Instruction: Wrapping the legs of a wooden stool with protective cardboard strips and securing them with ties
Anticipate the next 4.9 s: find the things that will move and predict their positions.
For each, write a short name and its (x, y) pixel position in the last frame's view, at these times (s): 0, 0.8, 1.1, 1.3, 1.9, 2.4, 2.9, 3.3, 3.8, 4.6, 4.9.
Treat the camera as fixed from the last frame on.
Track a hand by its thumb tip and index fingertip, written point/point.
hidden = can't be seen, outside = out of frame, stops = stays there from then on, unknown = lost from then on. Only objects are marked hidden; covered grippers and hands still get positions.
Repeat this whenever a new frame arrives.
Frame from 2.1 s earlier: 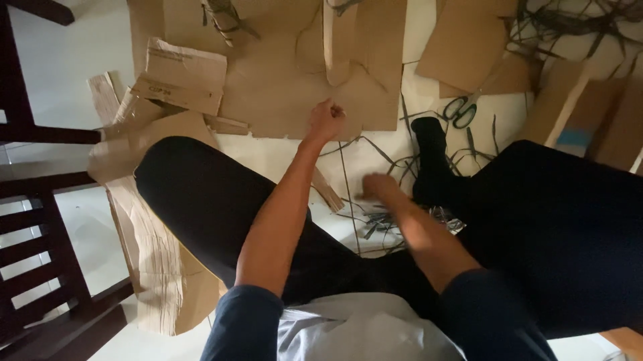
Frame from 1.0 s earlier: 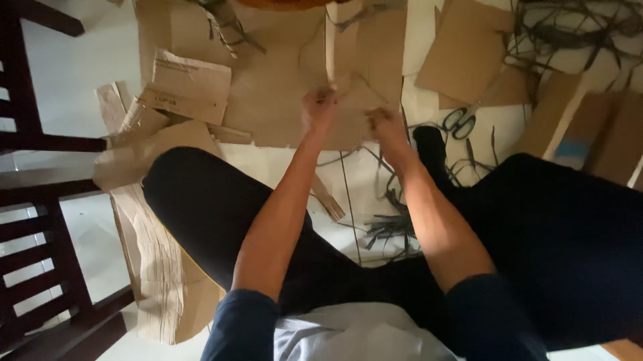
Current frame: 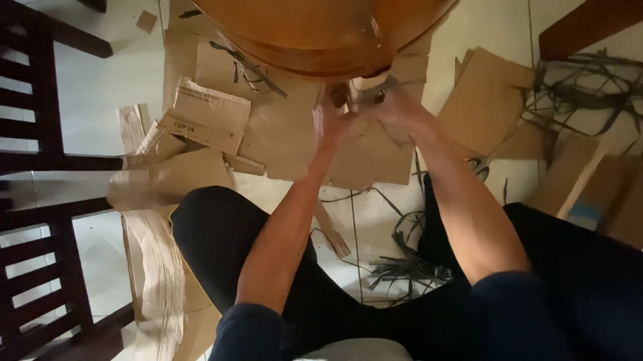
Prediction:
thin dark plastic tie strip: (360, 100) (356, 100) (365, 107) (365, 106) (361, 109) (358, 106) (358, 106) (360, 105) (358, 114) stops
left hand: (367, 108)/(341, 81) (332, 100)/(338, 102) (343, 115)/(347, 115) (349, 116)/(351, 118) (363, 130)/(367, 129) (351, 114)/(355, 117) (344, 106)/(348, 109) (354, 105)/(360, 111) (314, 114)/(336, 102) (351, 108)/(354, 109) (327, 113)/(345, 104)
right hand: (357, 111)/(364, 81) (354, 103)/(367, 85) (381, 109)/(380, 113) (372, 105)/(371, 108) (354, 102)/(368, 98) (358, 105)/(365, 107) (366, 105)/(366, 99) (367, 108)/(361, 104) (367, 110)/(365, 114) (363, 114)/(361, 111) (360, 114)/(359, 112)

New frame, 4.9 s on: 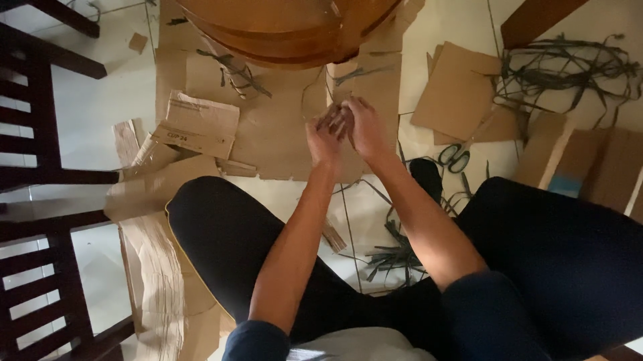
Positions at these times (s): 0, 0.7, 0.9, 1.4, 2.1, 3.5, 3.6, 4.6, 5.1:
thin dark plastic tie strip: (339, 111) (343, 119) (342, 124) (347, 108) (345, 98) (353, 102) (354, 101) (349, 100) (344, 98)
left hand: (313, 115)/(330, 107) (336, 129)/(335, 134) (334, 126)/(337, 138) (326, 126)/(330, 133) (336, 107)/(331, 108) (348, 104)/(346, 105) (351, 102)/(343, 106) (351, 103)/(348, 105) (343, 112)/(346, 110)
right hand: (343, 112)/(342, 110) (352, 114)/(349, 109) (351, 112)/(350, 113) (366, 94)/(365, 92) (363, 91)/(359, 92) (356, 107)/(365, 115) (359, 110)/(359, 119) (356, 100)/(352, 97) (355, 103)/(349, 98)

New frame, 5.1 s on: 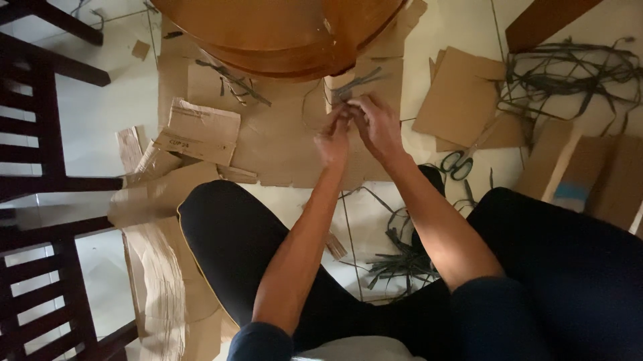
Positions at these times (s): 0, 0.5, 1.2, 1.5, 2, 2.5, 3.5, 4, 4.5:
left hand: (343, 114)/(346, 113) (343, 111)/(342, 109) (342, 116)/(345, 122) (346, 112)/(352, 117) (343, 111)/(347, 120) (339, 120)/(352, 125) (339, 113)/(345, 118) (347, 116)/(351, 116) (348, 121)/(350, 123)
right hand: (354, 107)/(347, 103) (354, 108)/(349, 107) (356, 111)/(356, 110) (361, 101)/(364, 102) (360, 105)/(354, 103) (352, 117)/(346, 110) (354, 111)/(352, 113) (352, 110)/(356, 107) (359, 97)/(364, 99)

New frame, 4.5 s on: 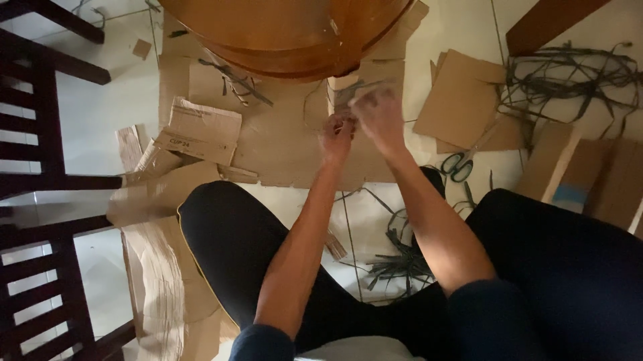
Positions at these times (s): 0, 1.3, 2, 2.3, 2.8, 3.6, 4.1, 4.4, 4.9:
thin dark plastic tie strip: (346, 110) (342, 105) (351, 108) (353, 101) (350, 99) (358, 106) (357, 103) (354, 102) (351, 103)
left hand: (348, 121)/(350, 123) (334, 110)/(337, 107) (354, 113)/(353, 107) (351, 108)/(350, 107) (336, 108)/(343, 107) (352, 102)/(353, 106) (356, 103)/(353, 105) (354, 107)/(354, 109) (349, 111)/(349, 109)
right hand: (360, 96)/(365, 98) (352, 108)/(352, 104) (359, 102)/(353, 109) (359, 99)/(357, 115) (373, 77)/(365, 83) (377, 103)/(372, 108) (365, 103)/(361, 113) (358, 102)/(357, 111) (358, 103)/(354, 101)

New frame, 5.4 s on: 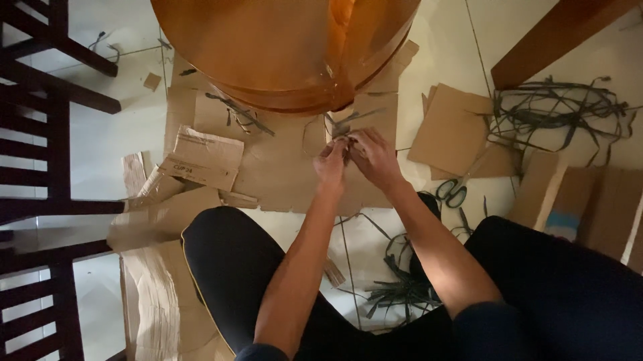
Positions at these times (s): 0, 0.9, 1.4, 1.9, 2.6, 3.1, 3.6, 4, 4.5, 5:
left hand: (346, 139)/(343, 142) (345, 140)/(343, 136) (349, 141)/(345, 143) (346, 144)/(347, 153) (343, 138)/(350, 143) (341, 141)/(343, 144) (340, 150)/(345, 145) (326, 150)/(327, 149) (322, 156)/(327, 167) (332, 146)/(328, 146)
right hand: (350, 144)/(346, 137) (352, 133)/(353, 139) (347, 131)/(358, 131) (352, 141)/(353, 140) (353, 137)/(354, 134) (357, 133)/(352, 134) (360, 133)/(354, 136) (356, 138)/(354, 140) (359, 126)/(370, 131) (358, 127)/(367, 131)

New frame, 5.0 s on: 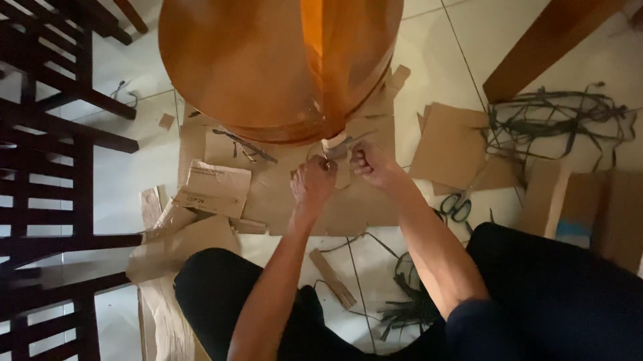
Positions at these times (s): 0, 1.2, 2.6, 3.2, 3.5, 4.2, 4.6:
left hand: (330, 167)/(327, 167) (351, 152)/(347, 155) (345, 155)/(348, 153) (339, 155)/(344, 156) (343, 156)/(343, 156) (344, 159)/(342, 157) (346, 156)/(347, 162)
right hand: (354, 148)/(363, 152) (355, 149)/(355, 152) (347, 150)/(348, 148) (348, 156)/(345, 150) (348, 156)/(345, 149) (348, 152)/(350, 157) (352, 148)/(360, 161)

